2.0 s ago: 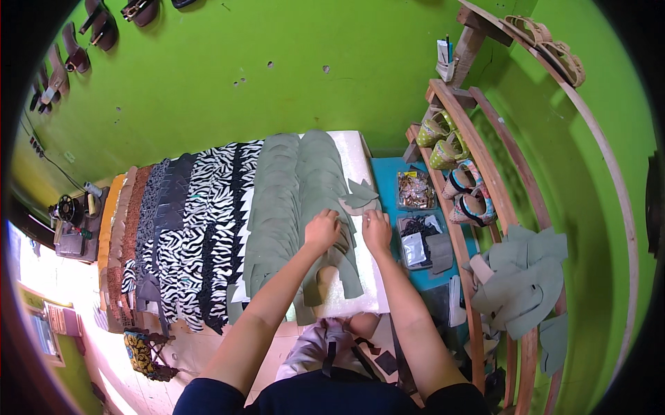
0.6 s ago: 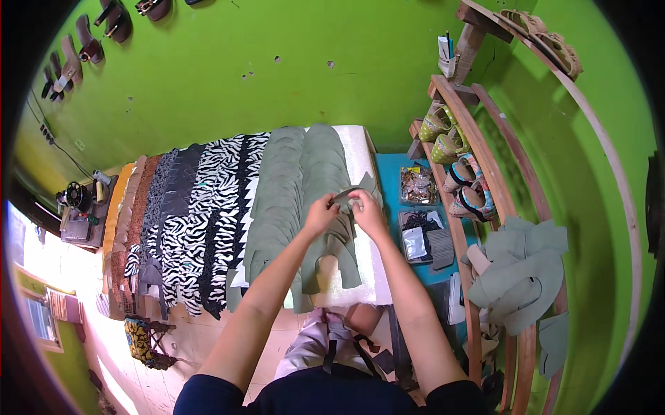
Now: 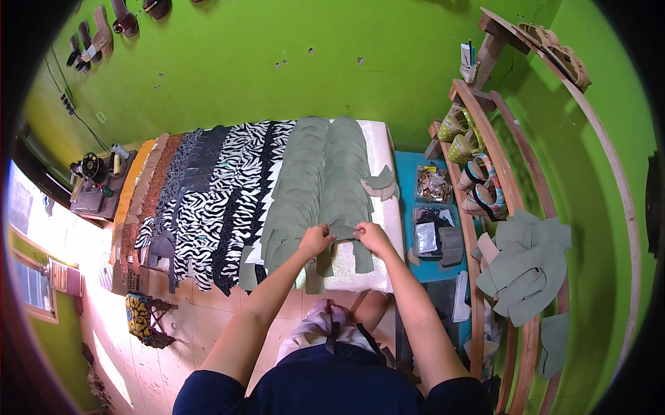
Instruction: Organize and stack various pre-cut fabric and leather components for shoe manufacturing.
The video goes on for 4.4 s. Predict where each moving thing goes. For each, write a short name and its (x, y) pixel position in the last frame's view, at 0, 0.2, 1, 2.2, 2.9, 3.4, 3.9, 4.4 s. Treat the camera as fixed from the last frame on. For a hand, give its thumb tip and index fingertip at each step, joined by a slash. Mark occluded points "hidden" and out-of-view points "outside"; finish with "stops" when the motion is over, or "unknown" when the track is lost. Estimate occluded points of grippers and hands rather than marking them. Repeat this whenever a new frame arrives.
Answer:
green U-shaped leather piece: (542, 270) (542, 270) (542, 270) (542, 270) (542, 270) (549, 265) (547, 267) (504, 253)
left hand: (334, 237)/(326, 231) (332, 241)/(324, 223) (337, 259)/(337, 238) (380, 251)/(393, 237) (525, 261)/(540, 243) (524, 254)/(536, 234) (525, 251)/(535, 231) (487, 231)/(476, 230)
right hand: (354, 234)/(356, 231) (353, 240)/(357, 234) (341, 257)/(342, 236) (383, 255)/(384, 247) (553, 268)/(565, 269) (555, 269)/(559, 269) (552, 273)/(555, 272) (504, 266)/(510, 263)

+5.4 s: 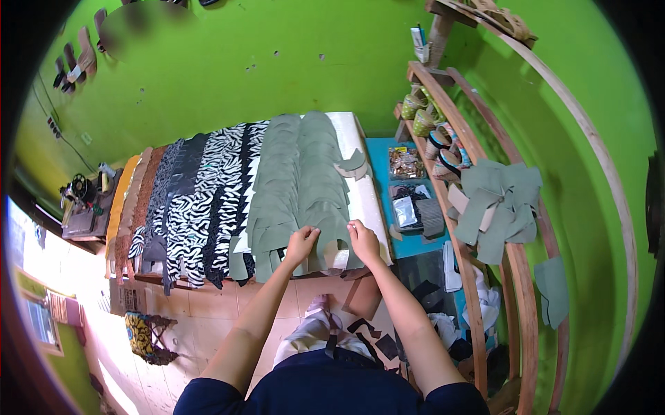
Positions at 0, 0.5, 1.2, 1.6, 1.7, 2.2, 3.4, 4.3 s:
small green crescent leather piece: (352, 162) (352, 162) (352, 162) (352, 162) (352, 162) (348, 163) (324, 203) (324, 236)
right hand: (349, 226)/(351, 224) (339, 229)/(341, 228) (325, 244)/(327, 227) (338, 218)/(341, 208) (347, 203)/(350, 195) (351, 175)/(353, 167) (333, 207)/(332, 200) (334, 241)/(336, 238)

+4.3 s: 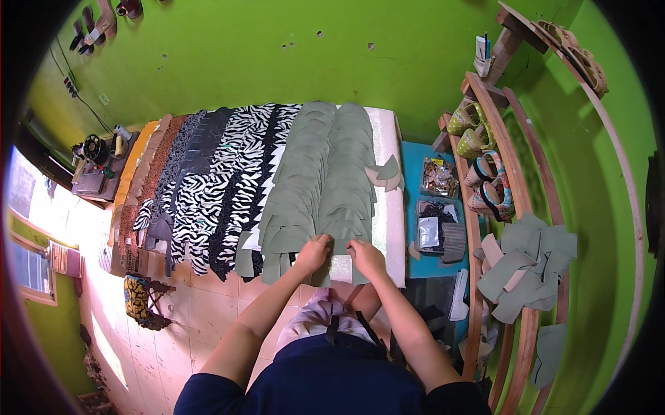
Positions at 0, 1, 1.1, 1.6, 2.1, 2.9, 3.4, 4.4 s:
green U-shaped leather piece: hidden hidden hidden hidden (556, 292) (556, 292) (556, 292) (554, 344)
left hand: (328, 250)/(330, 239) (329, 268)/(329, 249) (327, 268)/(328, 249) (373, 241)/(371, 234) (475, 266)/(490, 251) (526, 260)/(541, 249) (524, 261)/(541, 250) (529, 265)/(543, 252)
right hand: (350, 251)/(353, 248) (340, 268)/(346, 245) (340, 267)/(346, 245) (371, 255)/(375, 239) (481, 280)/(492, 269) (542, 269)/(546, 269) (550, 279)/(552, 277) (564, 342)/(571, 338)

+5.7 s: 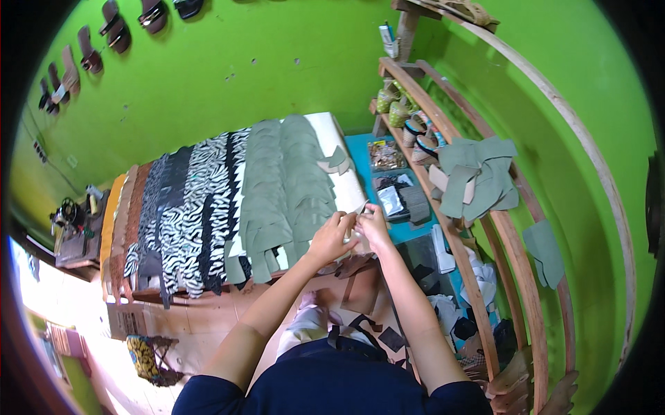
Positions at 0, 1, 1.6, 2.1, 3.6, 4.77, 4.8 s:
green U-shaped leather piece: (359, 216) (307, 252) (319, 243) (315, 236) (322, 239) stops
left hand: (354, 237)/(353, 217) (296, 256)/(293, 255) (301, 245)/(296, 246) (298, 239)/(295, 239) (319, 224)/(316, 214) (327, 176)/(326, 172) (325, 173)/(323, 170)
right hand: (355, 217)/(363, 205) (326, 250)/(327, 244) (334, 242)/(334, 238) (331, 234)/(331, 227) (327, 217)/(325, 206) (346, 176)/(346, 163) (347, 177)/(346, 163)

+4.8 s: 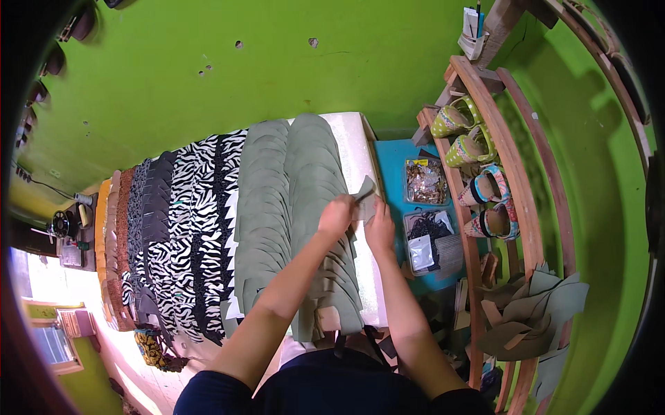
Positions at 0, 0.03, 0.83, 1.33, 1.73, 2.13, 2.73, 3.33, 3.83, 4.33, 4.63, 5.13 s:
small green crescent leather piece: (363, 190) (361, 190) (325, 265) (322, 297) (323, 298) (322, 298) (327, 301) (327, 301) (327, 301) hidden hidden hidden
left hand: (351, 210)/(350, 202) (349, 206)/(347, 200) (324, 268)/(309, 250) (308, 295)/(310, 298) (312, 299)/(305, 300) (311, 302)/(304, 296) (320, 315)/(315, 298) (321, 313)/(313, 298) (319, 309)/(315, 293) (349, 297)/(359, 282) (378, 302)/(393, 288) (457, 328)/(480, 325)
right hand: (376, 214)/(378, 196) (376, 215)/(377, 197) (344, 255)/(342, 247) (336, 285)/(341, 284) (340, 293)/(347, 291) (338, 296)/(343, 285) (334, 312)/(336, 292) (344, 309)/(345, 290) (343, 306)/(344, 288) (353, 295)/(360, 283) (381, 300)/(394, 289) (464, 338)/(479, 335)

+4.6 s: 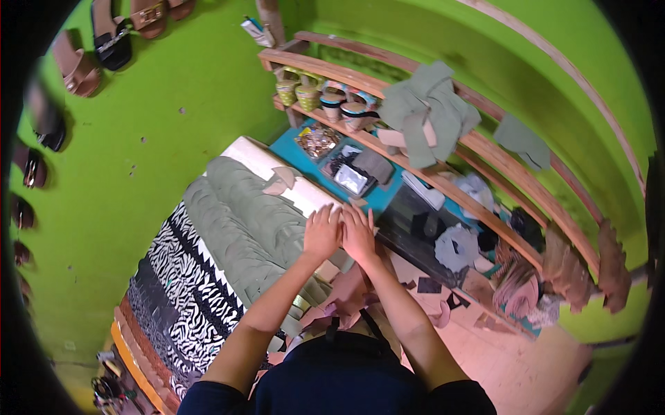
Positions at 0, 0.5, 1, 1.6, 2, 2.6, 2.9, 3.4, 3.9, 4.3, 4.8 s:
green U-shaped leather piece: hidden (405, 96) (405, 96) (405, 96) (405, 96) (405, 96) (405, 96) (407, 92) (419, 81) (384, 83) (332, 169)
left hand: (339, 226)/(338, 207) (379, 169)/(385, 149) (393, 154)/(392, 116) (389, 150)/(387, 111) (388, 150)/(386, 111) (392, 150)/(390, 111) (393, 150)/(391, 111) (397, 148)/(392, 109) (398, 151)/(393, 113) (385, 165)/(367, 126) (319, 195)/(324, 176)
right hand: (343, 224)/(343, 209) (394, 171)/(396, 156) (400, 123)/(432, 117) (400, 114)/(424, 107) (403, 113)/(420, 106) (410, 113)/(417, 106) (417, 114)/(437, 116) (422, 103)/(426, 101) (431, 84)/(433, 80) (391, 93)/(395, 85) (342, 169)/(345, 158)

